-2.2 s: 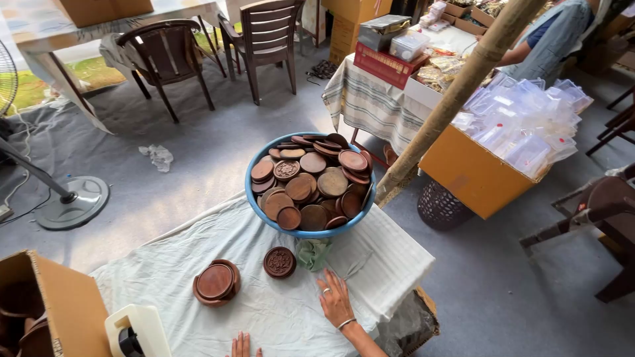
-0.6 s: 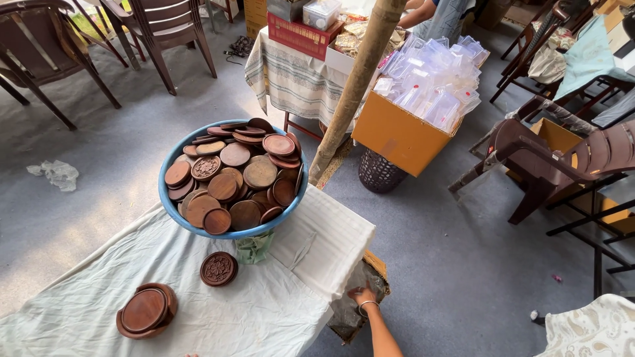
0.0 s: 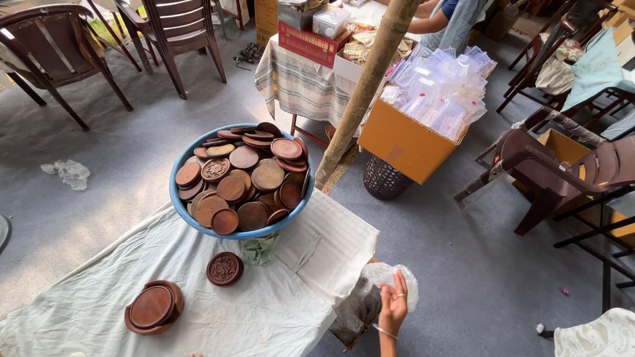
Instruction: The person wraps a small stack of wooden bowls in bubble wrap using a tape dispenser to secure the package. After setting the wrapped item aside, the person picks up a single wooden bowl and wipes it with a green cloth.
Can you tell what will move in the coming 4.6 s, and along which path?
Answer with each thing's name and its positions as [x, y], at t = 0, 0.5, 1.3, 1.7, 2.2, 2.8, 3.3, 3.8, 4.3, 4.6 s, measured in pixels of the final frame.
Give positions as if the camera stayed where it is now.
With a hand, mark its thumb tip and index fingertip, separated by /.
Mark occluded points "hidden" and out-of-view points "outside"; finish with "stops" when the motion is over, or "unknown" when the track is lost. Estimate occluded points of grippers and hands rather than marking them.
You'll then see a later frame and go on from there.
clear bubble wrap sheet: [389, 286] [234, 326] [223, 322] [229, 316] [221, 332] [214, 328] [224, 337] [222, 337] [211, 344] [206, 350]
right hand: [387, 287]/[395, 274] outside/[237, 333] [241, 275]/[241, 270] [231, 279]/[235, 279] [227, 302]/[230, 298] [231, 305]/[229, 301] [233, 304]/[230, 301] [246, 293]/[240, 293] [221, 333]/[217, 305] [222, 355]/[200, 317]

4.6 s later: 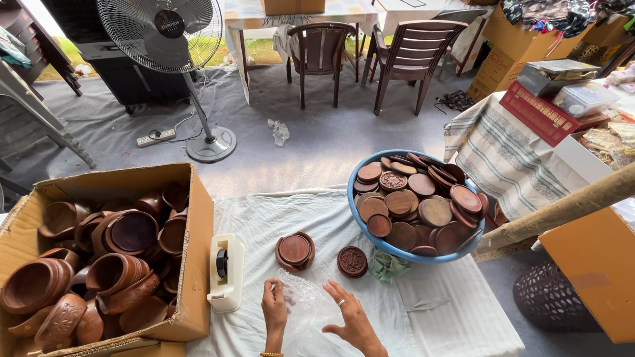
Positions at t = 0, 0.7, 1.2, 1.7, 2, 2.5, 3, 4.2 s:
clear bubble wrap sheet: [306, 312] [328, 314] [330, 295] [326, 306] [328, 315] [323, 306] [315, 304] [313, 316]
left hand: [278, 281]/[282, 284] [321, 302]/[304, 288] [276, 301]/[275, 300] [304, 297]/[298, 269] [324, 291]/[324, 289] [300, 274]/[297, 283] [280, 271]/[281, 273] [329, 291]/[328, 289]
right hand: [322, 326]/[324, 286] [348, 292]/[342, 296] [383, 286]/[374, 288] [346, 294]/[341, 295] [340, 301]/[335, 305] [347, 287]/[342, 283] [338, 283]/[341, 283] [334, 291]/[337, 280]

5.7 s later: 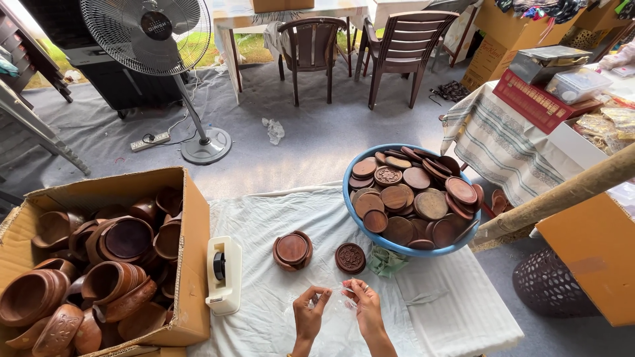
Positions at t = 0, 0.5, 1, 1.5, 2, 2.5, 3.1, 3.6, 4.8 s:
clear bubble wrap sheet: [319, 312] [316, 303] [316, 302] [312, 305] [300, 301] [321, 317] [319, 312] [336, 306] [324, 323]
left hand: [330, 289]/[329, 293] [345, 299]/[333, 286] [344, 301]/[342, 294] [349, 300]/[346, 300] [335, 299]/[333, 296] [316, 290]/[323, 289] [326, 289]/[328, 295] [326, 300]/[322, 284] [335, 307]/[335, 303]
right hand: [355, 281]/[348, 282] [353, 283]/[347, 284] [357, 281]/[352, 281] [362, 280]/[356, 280] [369, 276]/[365, 277] [356, 291]/[351, 291] [335, 299]/[336, 295] [348, 284]/[346, 284] [343, 296]/[341, 300]

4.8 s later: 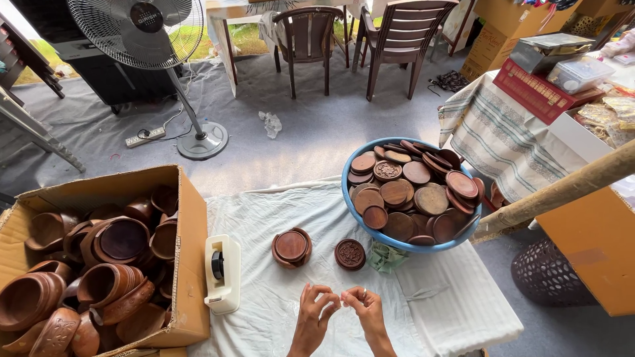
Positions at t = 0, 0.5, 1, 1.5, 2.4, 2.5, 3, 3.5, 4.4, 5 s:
clear bubble wrap sheet: [325, 322] [334, 322] [333, 314] [328, 316] [328, 309] [327, 312] [333, 296] [350, 300] [328, 293] [336, 296]
left hand: [336, 306]/[336, 302] [342, 314]/[341, 312] [332, 305]/[329, 300] [327, 290]/[322, 283] [327, 295]/[321, 290] [326, 297]/[323, 289] [295, 284]/[290, 281] [324, 293]/[320, 287] [324, 292]/[310, 270] [316, 298]/[313, 291]
right hand: [344, 294]/[342, 299] [350, 289]/[350, 297] [371, 278]/[367, 274] [336, 295]/[339, 282] [325, 310]/[337, 275] [328, 305]/[333, 290] [372, 279]/[371, 277] [320, 301]/[334, 269] [348, 291]/[351, 288] [339, 299]/[339, 296]

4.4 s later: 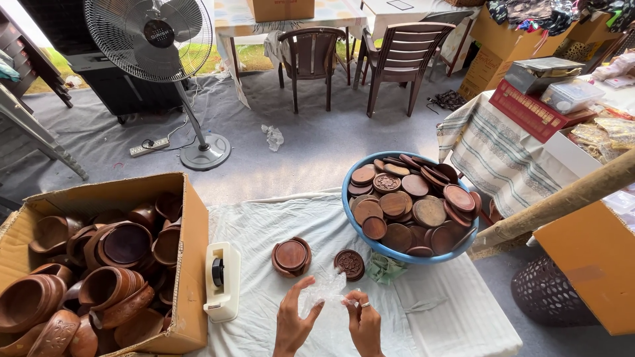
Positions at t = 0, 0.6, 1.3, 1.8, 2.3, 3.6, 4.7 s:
clear bubble wrap sheet: [327, 302] [335, 304] [304, 301] [308, 305] [294, 322] [270, 307] [281, 316]
left hand: [323, 300]/[311, 279] [315, 307]/[312, 300] [265, 287]/[264, 287] [284, 285]/[287, 284] [321, 305]/[314, 296] [288, 282]/[283, 279] [281, 295]/[289, 292]
right hand: [347, 301]/[350, 298] [339, 309]/[339, 305] [327, 325]/[329, 326] [348, 300]/[357, 290] [322, 295]/[318, 297] [356, 289]/[361, 306] [306, 322]/[310, 292]

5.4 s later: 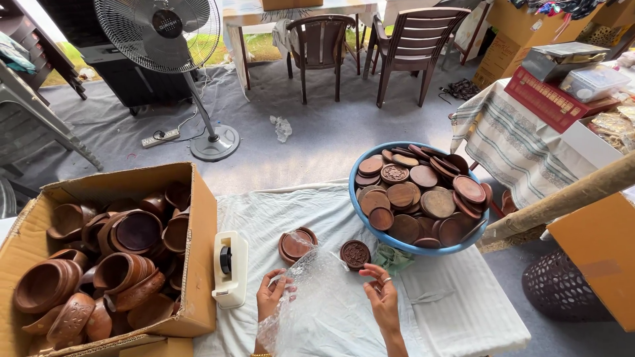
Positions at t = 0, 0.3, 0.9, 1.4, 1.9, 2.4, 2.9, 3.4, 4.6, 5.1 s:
clear bubble wrap sheet: [313, 302] [297, 283] [331, 294] [328, 303] [305, 304] [324, 331] [324, 331] [324, 331] [319, 322] [319, 321]
left hand: [283, 278]/[283, 272] [284, 276]/[290, 267] [307, 291]/[304, 281] [299, 273]/[293, 272] [275, 250]/[272, 255] [317, 292]/[318, 278] [342, 296]/[341, 287] [323, 288]/[327, 293] [295, 307]/[277, 299] [297, 300]/[299, 301]
right hand: [364, 283]/[367, 266] [333, 317]/[334, 308] [364, 287]/[359, 292] [369, 286]/[360, 294] [377, 283]/[373, 278] [359, 291]/[359, 274] [341, 312]/[348, 273] [360, 289]/[361, 278] [479, 338]/[476, 334] unknown

